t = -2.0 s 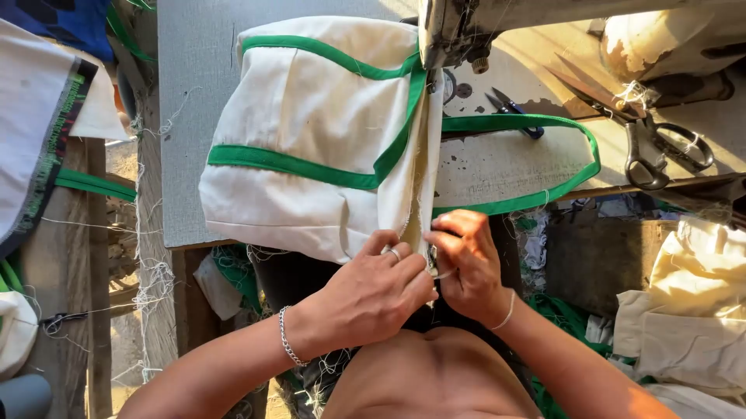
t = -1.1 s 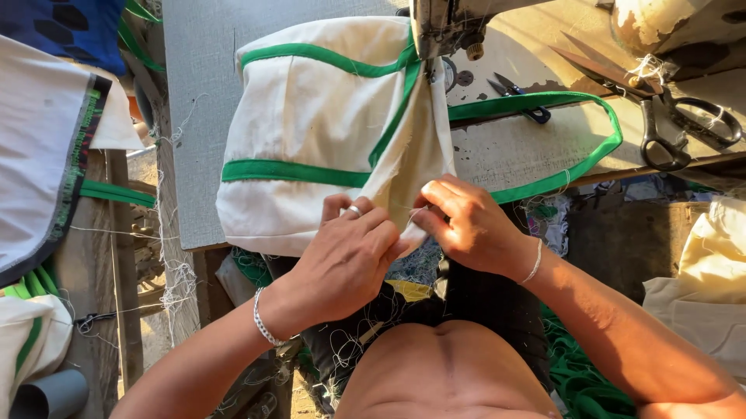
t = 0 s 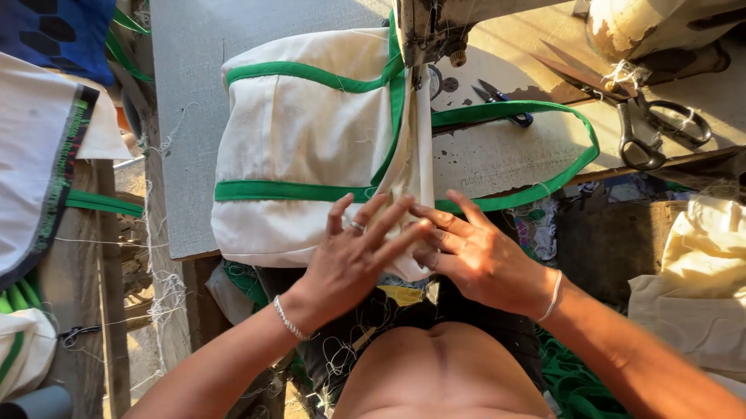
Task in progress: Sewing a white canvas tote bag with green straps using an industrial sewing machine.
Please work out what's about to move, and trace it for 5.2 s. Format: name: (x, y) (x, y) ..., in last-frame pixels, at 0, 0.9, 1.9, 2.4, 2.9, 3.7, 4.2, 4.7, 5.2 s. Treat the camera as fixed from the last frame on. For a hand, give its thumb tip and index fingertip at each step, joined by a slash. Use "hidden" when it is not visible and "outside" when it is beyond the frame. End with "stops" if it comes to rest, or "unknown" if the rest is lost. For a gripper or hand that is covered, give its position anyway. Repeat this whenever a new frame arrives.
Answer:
white canvas tote bag with green straps: (324, 149) (325, 153) (323, 154) (321, 157) (324, 143) (332, 158) (336, 162) (340, 164) (344, 169)
left hand: (359, 252)/(424, 223) (407, 255)/(389, 261) (395, 271)/(373, 245) (392, 275)/(392, 277) (402, 235)/(393, 200) (428, 215)/(440, 182) (421, 220)/(432, 187) (428, 236)/(445, 204) (428, 236)/(448, 204)
right hand: (430, 257)/(416, 253) (409, 224)/(410, 226) (401, 221)/(398, 215) (395, 257)/(384, 253) (417, 259)/(412, 256) (446, 269)/(435, 256) (444, 254)/(431, 247) (456, 253)/(434, 245) (432, 149)/(439, 117)

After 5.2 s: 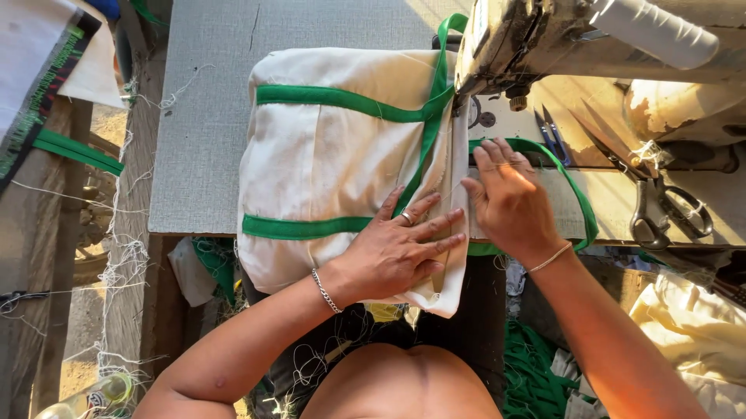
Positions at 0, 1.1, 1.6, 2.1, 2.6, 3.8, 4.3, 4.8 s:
white canvas tote bag with green straps: (353, 172) (357, 168) (349, 176) (344, 169) (343, 163) (358, 233) stops
green zipper panel: hidden hidden hidden hidden hidden (209, 213) (314, 256) (369, 305)
left hand: (438, 267)/(464, 240) (430, 185)/(448, 155) (427, 183)/(442, 150) (419, 186)/(436, 157) (419, 188)/(449, 159) (205, 228)/(194, 229) (331, 251)/(332, 251) (397, 306)/(404, 283)
right hand: (461, 181)/(475, 151) (444, 208)/(440, 175) (446, 213)/(461, 160) (443, 212)/(450, 164) (447, 212)/(440, 173) unknown

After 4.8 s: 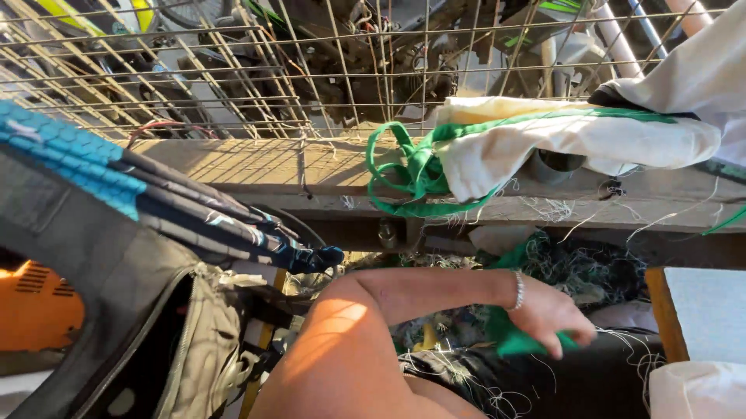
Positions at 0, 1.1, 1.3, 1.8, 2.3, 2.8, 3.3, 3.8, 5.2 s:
green zipper panel: (522, 335) (652, 293) (645, 329) (714, 351) (718, 366) (724, 371) outside outside (722, 368)
left hand: (552, 355)/(572, 342) (554, 222)/(552, 221) (523, 291)/(541, 257) (726, 358)/outside outside outside outside outside outside

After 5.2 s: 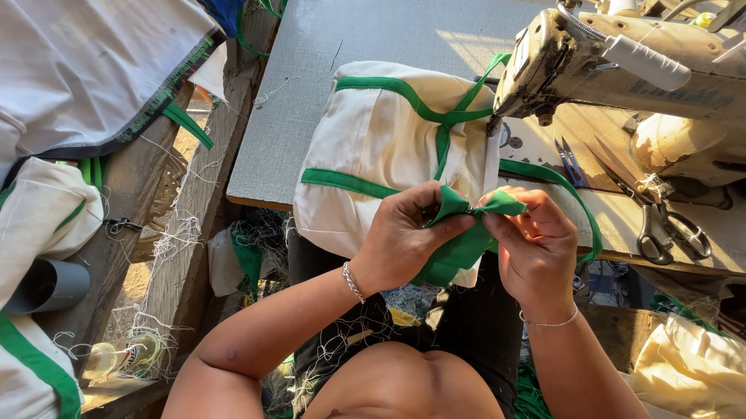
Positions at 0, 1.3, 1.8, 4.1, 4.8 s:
green zipper panel: hidden hidden hidden (258, 336) (298, 261)
left hand: (469, 219)/(466, 208) (470, 217)/(464, 195) (470, 223)/(458, 230) (244, 327)/(245, 309) (291, 286)/(286, 219)
right hand: (486, 217)/(496, 208) (485, 214)/(489, 211) (480, 224)/(488, 232) (398, 290)/(387, 276) (292, 283)/(291, 277)

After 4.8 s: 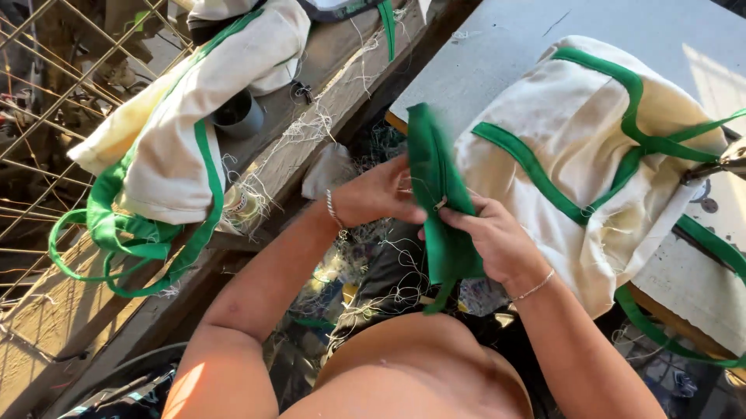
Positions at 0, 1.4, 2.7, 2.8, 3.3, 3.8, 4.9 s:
white canvas tote bag with green straps: (583, 169) (583, 169) (539, 160) (544, 158) (548, 159) (541, 156) (537, 159)
green zipper panel: (442, 200) (640, 258) (604, 229) (600, 228) (599, 234) (606, 244) (607, 251)
right hand: (429, 217)/(429, 211) (613, 284)/(601, 281) (669, 273)/(659, 263) (668, 241)/(672, 233) (667, 231)/(669, 222) (686, 223)/(688, 210) (672, 224)/(681, 208)

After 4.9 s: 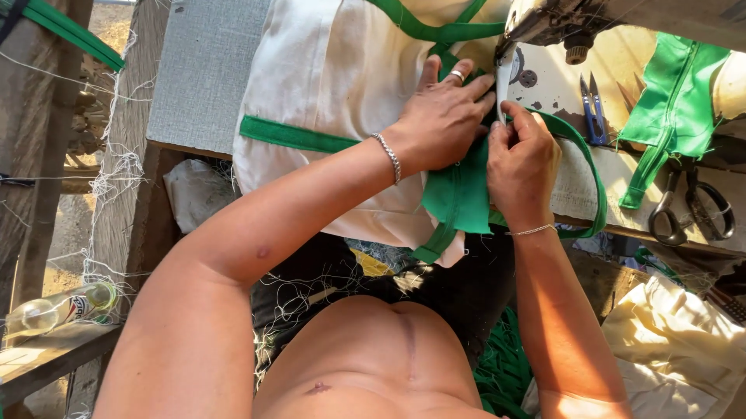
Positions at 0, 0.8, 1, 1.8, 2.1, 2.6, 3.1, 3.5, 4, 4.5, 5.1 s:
white canvas tote bag with green straps: (361, 105) (358, 105) (357, 105) (357, 107) (353, 106) (352, 110) (352, 117) (351, 115) (350, 112) (367, 99) (371, 91)
left hand: (488, 123)/(490, 97) (493, 128)/(499, 99) (483, 123)/(497, 99) (474, 120)/(495, 91) (479, 126)/(497, 83) (481, 103)/(497, 73) (496, 123)/(486, 92) (488, 120)/(491, 95) (480, 118)/(481, 96) (478, 128)/(482, 113) (481, 114)/(492, 99)
right hand: (500, 127)/(504, 104) (500, 127)/(507, 102) (502, 127)/(508, 105) (501, 124)/(505, 104) (501, 123)/(504, 105) (495, 124)/(500, 105) (496, 125)/(501, 106) (492, 128)/(494, 110) (492, 129)/(492, 114) (483, 136)/(484, 134) (481, 125)/(486, 137)

